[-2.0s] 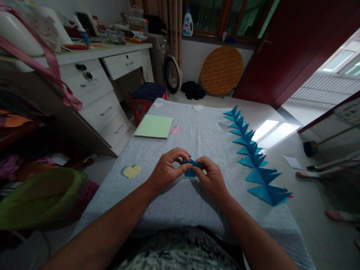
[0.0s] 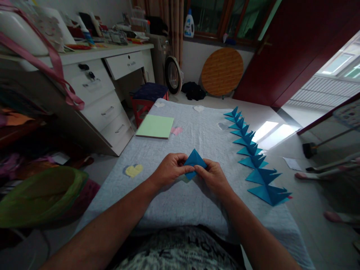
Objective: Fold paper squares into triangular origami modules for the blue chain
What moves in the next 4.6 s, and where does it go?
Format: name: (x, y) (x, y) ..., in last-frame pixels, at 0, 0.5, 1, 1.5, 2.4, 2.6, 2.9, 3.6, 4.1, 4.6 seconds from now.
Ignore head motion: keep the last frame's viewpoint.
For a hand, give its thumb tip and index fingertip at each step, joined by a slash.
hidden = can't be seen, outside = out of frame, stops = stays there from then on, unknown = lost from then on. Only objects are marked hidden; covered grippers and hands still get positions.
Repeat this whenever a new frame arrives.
blue folded origami paper: (194, 163) (191, 164) (193, 173) (192, 162) (193, 158) (193, 159) (193, 158) (194, 157) (192, 154) (194, 160)
left hand: (197, 170)/(194, 167) (196, 168)/(196, 170) (196, 178)/(192, 182) (196, 164)/(196, 165) (191, 163)/(191, 154) (191, 162)/(190, 160) (189, 161)/(188, 161) (192, 166)/(195, 167) (191, 165)/(192, 166) (190, 166)/(194, 167)
right hand: (194, 167)/(195, 172) (194, 167)/(195, 168) (197, 164)/(201, 171) (197, 164)/(199, 164) (200, 165)/(198, 154) (200, 165)/(201, 152) (200, 166)/(198, 154) (205, 162)/(207, 154) (203, 162)/(201, 162) (203, 162)/(203, 161)

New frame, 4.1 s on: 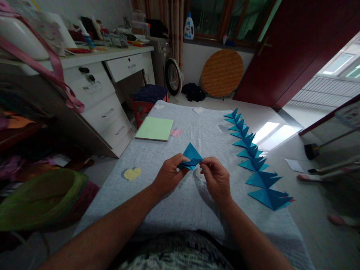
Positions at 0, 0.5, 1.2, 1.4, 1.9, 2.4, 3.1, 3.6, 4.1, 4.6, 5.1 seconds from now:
blue folded origami paper: (191, 157) (193, 164) (191, 165) (191, 164) (189, 164) (189, 165) (193, 167) (192, 171) (191, 172) (192, 173) (194, 173)
left hand: (190, 168)/(191, 169) (188, 170)/(193, 170) (189, 170)/(193, 172) (189, 170)/(194, 170) (188, 170)/(194, 161) (190, 171)/(194, 165) (189, 172)/(193, 170) (191, 172)/(199, 171) (193, 173)/(199, 171) (192, 175)/(194, 176) (191, 175)/(195, 174)
right hand: (202, 165)/(200, 165) (202, 165)/(202, 164) (201, 168)/(197, 167) (201, 168)/(198, 164) (198, 172)/(193, 168) (200, 172)/(196, 167) (203, 166)/(197, 163) (204, 167)/(200, 170) (200, 168)/(197, 172) (197, 170)/(202, 152) (193, 171)/(197, 163)

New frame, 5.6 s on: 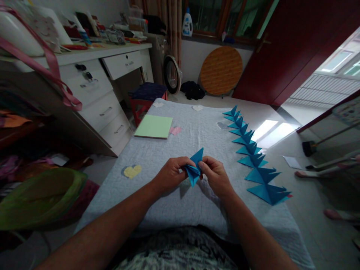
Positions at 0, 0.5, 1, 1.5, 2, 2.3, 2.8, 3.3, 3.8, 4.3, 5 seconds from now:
blue folded origami paper: (194, 168) (196, 176) (190, 159) (191, 162) (193, 164) (196, 169) (191, 159) (192, 160) (193, 159) (192, 156) (194, 166)
left hand: (194, 173)/(197, 173) (195, 182)/(201, 186) (193, 169)/(192, 167) (190, 168)/(192, 171) (192, 170)/(194, 173) (196, 177)/(196, 180) (195, 168)/(192, 164) (196, 166)/(193, 169) (195, 163)/(191, 167) (192, 160)/(191, 164) (185, 163)/(195, 163)
right hand: (198, 163)/(198, 170) (201, 160)/(203, 166) (195, 173)/(194, 166) (196, 169)/(193, 171) (197, 164)/(199, 168) (200, 161)/(203, 166) (192, 169)/(192, 165) (193, 165)/(192, 170) (195, 166)/(196, 171) (196, 165)/(195, 168) (200, 164)/(196, 165)

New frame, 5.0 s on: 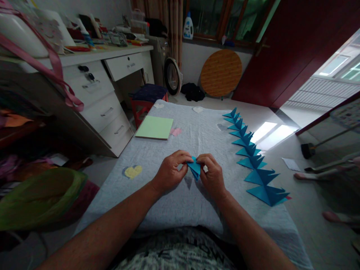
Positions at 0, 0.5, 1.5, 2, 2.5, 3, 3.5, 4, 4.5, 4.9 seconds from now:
blue folded origami paper: (195, 167) (186, 168) (184, 165) (184, 164) (183, 164) (184, 164) (182, 166) (180, 161) (185, 163) (184, 165)
left hand: (186, 164)/(195, 164) (183, 167)/(190, 166) (180, 160)/(178, 165) (180, 159)/(176, 162) (180, 160)/(178, 158) (177, 160)/(178, 158) (182, 157)/(182, 163) (187, 163)/(183, 163) (184, 158)/(184, 151) (175, 164)/(183, 160)
right hand: (200, 165)/(196, 166) (195, 170)/(189, 166) (188, 160)/(186, 162) (188, 157)/(189, 162) (185, 159)/(186, 149) (193, 159)/(191, 147) (189, 164)/(187, 164) (191, 166)/(181, 163) (191, 163)/(185, 163) (191, 169)/(180, 164)

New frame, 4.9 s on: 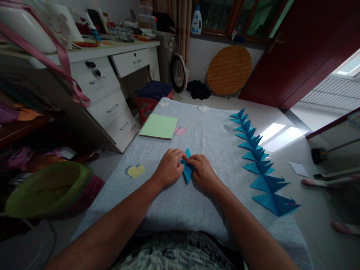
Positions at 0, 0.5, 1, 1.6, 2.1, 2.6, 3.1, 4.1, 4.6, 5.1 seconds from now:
left hand: (179, 165)/(187, 162) (182, 170)/(189, 162) (182, 169)/(190, 163) (182, 166)/(189, 164) (183, 161)/(182, 163) (183, 158)/(179, 162) (186, 161)/(186, 161) (189, 165)/(189, 167) (187, 171)/(192, 170) (185, 174)/(189, 171)
right hand: (195, 171)/(184, 165) (195, 166)/(186, 162) (193, 172)/(186, 161) (191, 166)/(185, 162) (193, 163)/(188, 163) (193, 159)/(192, 162) (194, 161)/(192, 160) (192, 159)/(190, 161) (191, 160)/(191, 161) (189, 161)/(190, 150)

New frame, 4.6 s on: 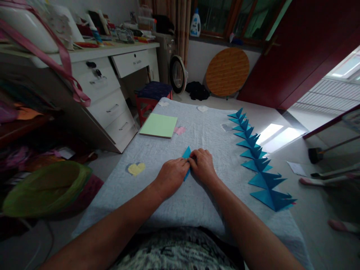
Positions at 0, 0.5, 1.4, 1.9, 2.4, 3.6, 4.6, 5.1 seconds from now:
blue folded origami paper: (187, 162) (188, 158) (186, 162) (188, 166) (186, 152) (190, 155) (196, 153) (197, 153)
left hand: (186, 169)/(191, 168) (184, 171)/(188, 169) (181, 165)/(184, 159) (186, 160)/(188, 155) (187, 152)/(184, 151) (192, 156)/(185, 148) (193, 162)/(195, 157) (193, 162)/(196, 157)
right hand: (190, 158)/(190, 159) (188, 160)/(190, 149) (192, 160)/(190, 157) (194, 159)/(193, 161) (200, 163)/(196, 151) (188, 163)/(195, 153) (195, 157)/(197, 152) (197, 155)/(195, 148)

